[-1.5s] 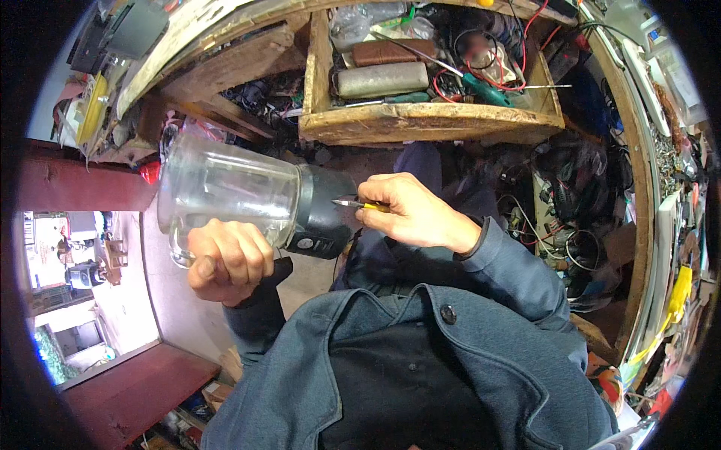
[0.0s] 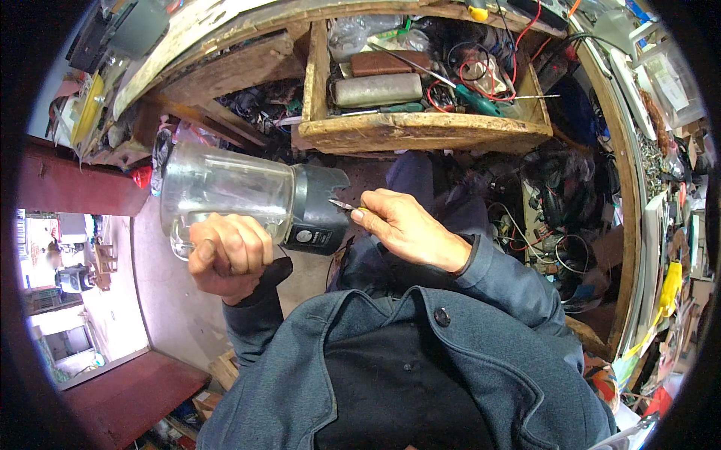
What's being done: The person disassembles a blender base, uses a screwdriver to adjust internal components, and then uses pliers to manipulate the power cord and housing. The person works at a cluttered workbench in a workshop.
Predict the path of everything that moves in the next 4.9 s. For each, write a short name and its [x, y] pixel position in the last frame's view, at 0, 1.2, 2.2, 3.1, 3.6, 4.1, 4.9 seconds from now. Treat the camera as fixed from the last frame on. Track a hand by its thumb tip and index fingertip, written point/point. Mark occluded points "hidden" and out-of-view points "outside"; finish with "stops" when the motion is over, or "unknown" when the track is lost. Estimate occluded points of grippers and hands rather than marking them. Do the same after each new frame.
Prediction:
clear blender jar with black base: [254, 199] [258, 196] [266, 199] [255, 208] [261, 204] [272, 211] [249, 201]
left hand: [205, 246]/[218, 270] [215, 239]/[225, 265] [247, 260]/[243, 280] [207, 249]/[221, 273] [217, 257]/[227, 279] [263, 271]/[258, 285] [195, 243]/[211, 268]
right hand: [354, 215]/[375, 216] [365, 219]/[386, 221] [350, 214]/[370, 223] [349, 216]/[368, 221] [346, 213]/[354, 225] [347, 214]/[368, 221] [350, 218]/[365, 212]

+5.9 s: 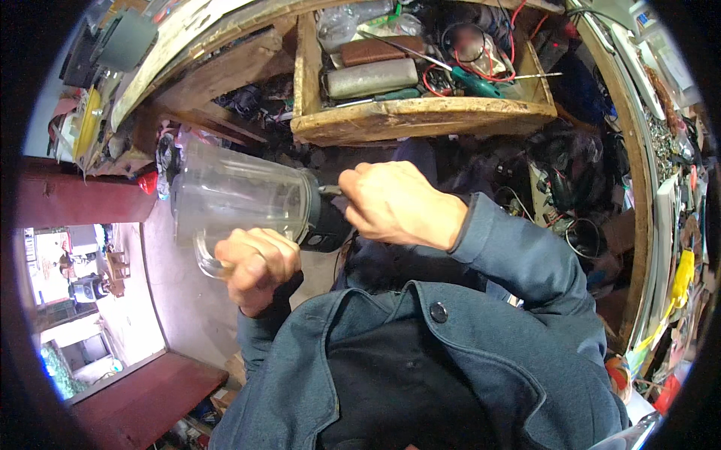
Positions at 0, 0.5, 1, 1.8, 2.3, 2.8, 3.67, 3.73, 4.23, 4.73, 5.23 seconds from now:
clear blender jar with black base: [261, 202] [252, 205] [254, 202] [255, 204] [241, 203] [244, 199] [252, 198] [252, 200] [246, 197] [246, 201] [250, 202]
yellow-handled cutting pliers: [338, 191] [348, 204] [350, 209] [357, 202] [356, 193] [355, 204] [362, 218] [362, 218] [363, 201] [350, 205] [351, 208]
left hand: [263, 263]/[255, 281] [203, 253]/[220, 274] [219, 265]/[227, 282] [236, 277]/[234, 290] [233, 266]/[231, 280] [192, 267]/[208, 283] [207, 283]/[212, 292] [208, 285]/[212, 294] [230, 254]/[228, 273] [215, 262]/[221, 278] [232, 268]/[232, 283]
right hand: [354, 206]/[366, 196] [352, 216]/[360, 211] [356, 221]/[367, 211] [361, 213]/[374, 209] [361, 205]/[379, 197] [355, 219]/[370, 209] [368, 227]/[375, 216] [370, 226]/[375, 215] [376, 210]/[382, 201] [356, 221]/[363, 212] [353, 219]/[359, 210]

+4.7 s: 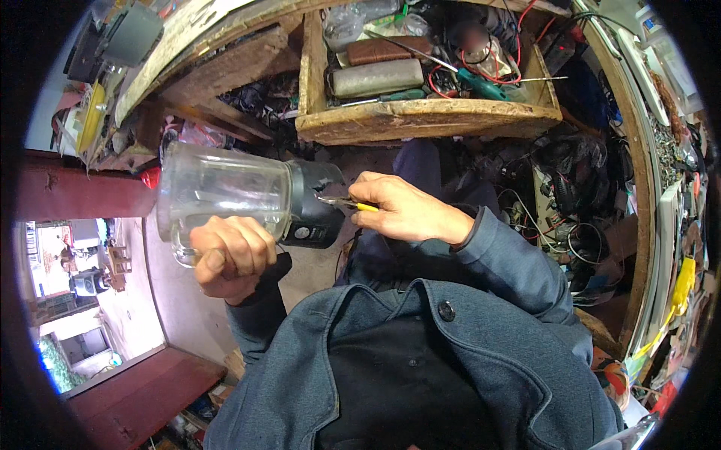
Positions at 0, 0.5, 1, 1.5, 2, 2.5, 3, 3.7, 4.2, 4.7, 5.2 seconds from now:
clear blender jar with black base: [250, 197] [254, 198] [252, 193] [252, 202] [254, 201] [260, 201] [251, 202] [257, 209] stops
yellow-handled cutting pliers: [354, 204] [355, 207] [359, 202] [359, 202] [352, 198] [348, 191] [356, 172] [347, 179] [339, 190] [347, 184] [346, 186]
left hand: [217, 257]/[223, 273] [234, 264]/[234, 278] [258, 264]/[246, 278] [205, 254]/[220, 271] [202, 255]/[218, 272] [228, 268]/[232, 279] [275, 285]/[255, 289] [177, 240]/[201, 267] [181, 234]/[206, 263] [207, 251]/[221, 274] [195, 245]/[211, 273]
right hand: [359, 219]/[367, 211] [357, 217]/[363, 209] [374, 215]/[383, 210] [364, 216]/[372, 207] [348, 211]/[362, 217] [349, 201]/[367, 209] [367, 182]/[384, 189] [366, 204]/[371, 193] [362, 200]/[365, 192] [380, 203]/[376, 192] [373, 208]/[367, 196]

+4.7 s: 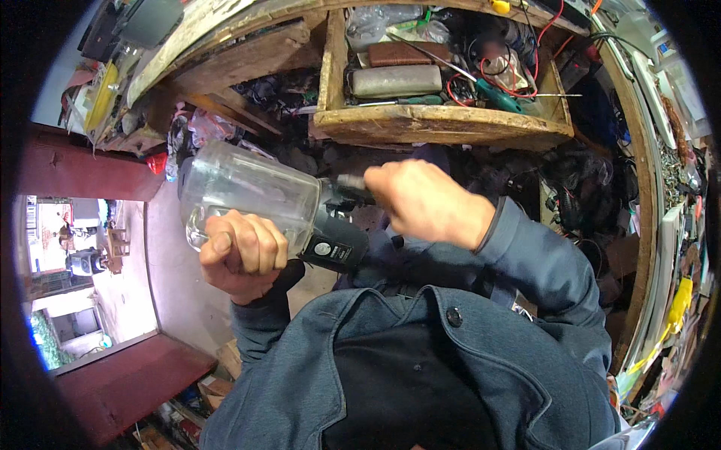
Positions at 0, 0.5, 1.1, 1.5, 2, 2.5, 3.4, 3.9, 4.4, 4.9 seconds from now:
clear blender jar with black base: [275, 202] [272, 202] [268, 193] [260, 191] [268, 190] [257, 198] [254, 198] [256, 198] [261, 199] [251, 208]
yellow-handled cutting pliers: [360, 183] [360, 185] [381, 206] [366, 219] [368, 216] [358, 210] [372, 211] [359, 214] [363, 214] [375, 202]
left hand: [217, 239]/[228, 263] [205, 232]/[218, 262] [229, 260]/[228, 271] [246, 285]/[233, 283] [269, 297]/[245, 288] [315, 286]/[282, 292] [264, 327]/[233, 305] [286, 328]/[252, 319] [320, 296]/[277, 301] [257, 282]/[242, 292]
right hand: [391, 205]/[388, 193] [385, 209]/[380, 197] [396, 226]/[398, 207] [374, 238]/[377, 223] [376, 230]/[387, 220] [374, 224]/[385, 220] [390, 228]/[390, 216] [382, 227]/[386, 215] [389, 213]/[397, 203] [381, 216]/[397, 204]

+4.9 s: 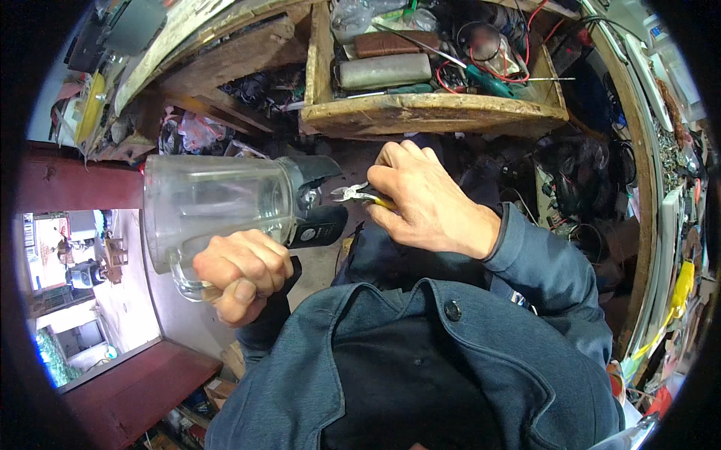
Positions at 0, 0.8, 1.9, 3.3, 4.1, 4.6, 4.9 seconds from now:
clear blender jar with black base: [242, 208] [238, 208] [250, 195] [246, 180] [258, 175] [263, 176] [268, 176]
yellow-handled cutting pliers: [370, 195] [356, 186] [349, 207] [372, 162] [365, 184] [370, 182] [367, 171]
left hand: [252, 284]/[238, 294] [296, 268]/[270, 281] [185, 258]/[203, 276] [167, 225]/[190, 246] [162, 209]/[188, 233] [156, 203]/[185, 225] [158, 199]/[187, 227]
right hand: [376, 209]/[392, 197] [370, 201]/[381, 193] [355, 221]/[371, 209] [380, 182]/[397, 168] [386, 221]/[376, 184] [386, 219]/[385, 184] [387, 213]/[387, 181]

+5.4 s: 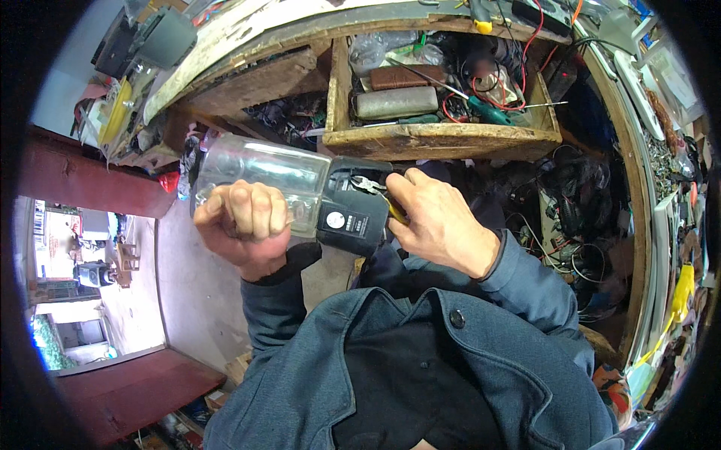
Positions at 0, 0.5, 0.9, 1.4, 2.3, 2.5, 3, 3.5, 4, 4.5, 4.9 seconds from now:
clear blender jar with black base: [293, 189] [275, 184] [271, 195] [239, 140] [321, 60] [316, 69] [319, 72] [325, 72] [329, 78] stops
yellow-handled cutting pliers: [385, 196] [387, 197] [379, 203] [390, 161] [444, 107] [436, 105] [418, 92] [412, 82] [413, 99] [411, 106] [404, 113]
left hand: [208, 200]/[225, 231] [264, 236]/[261, 253] [326, 253]/[293, 262] [205, 272]/[202, 259] [239, 68]/[259, 99] [238, 81]/[259, 110] [247, 91]/[263, 127] [279, 100]/[291, 136] [301, 118]/[306, 153] [310, 131]/[312, 165] [314, 139]/[314, 167]
right hand: [397, 218]/[399, 196] [408, 224]/[407, 202] [393, 234]/[395, 209] [411, 197]/[417, 171] [453, 135]/[461, 119] [446, 130]/[455, 114] [428, 111]/[438, 97] [421, 97]/[436, 87] [415, 115]/[428, 101] [415, 125]/[426, 109] [403, 136]/[419, 119]

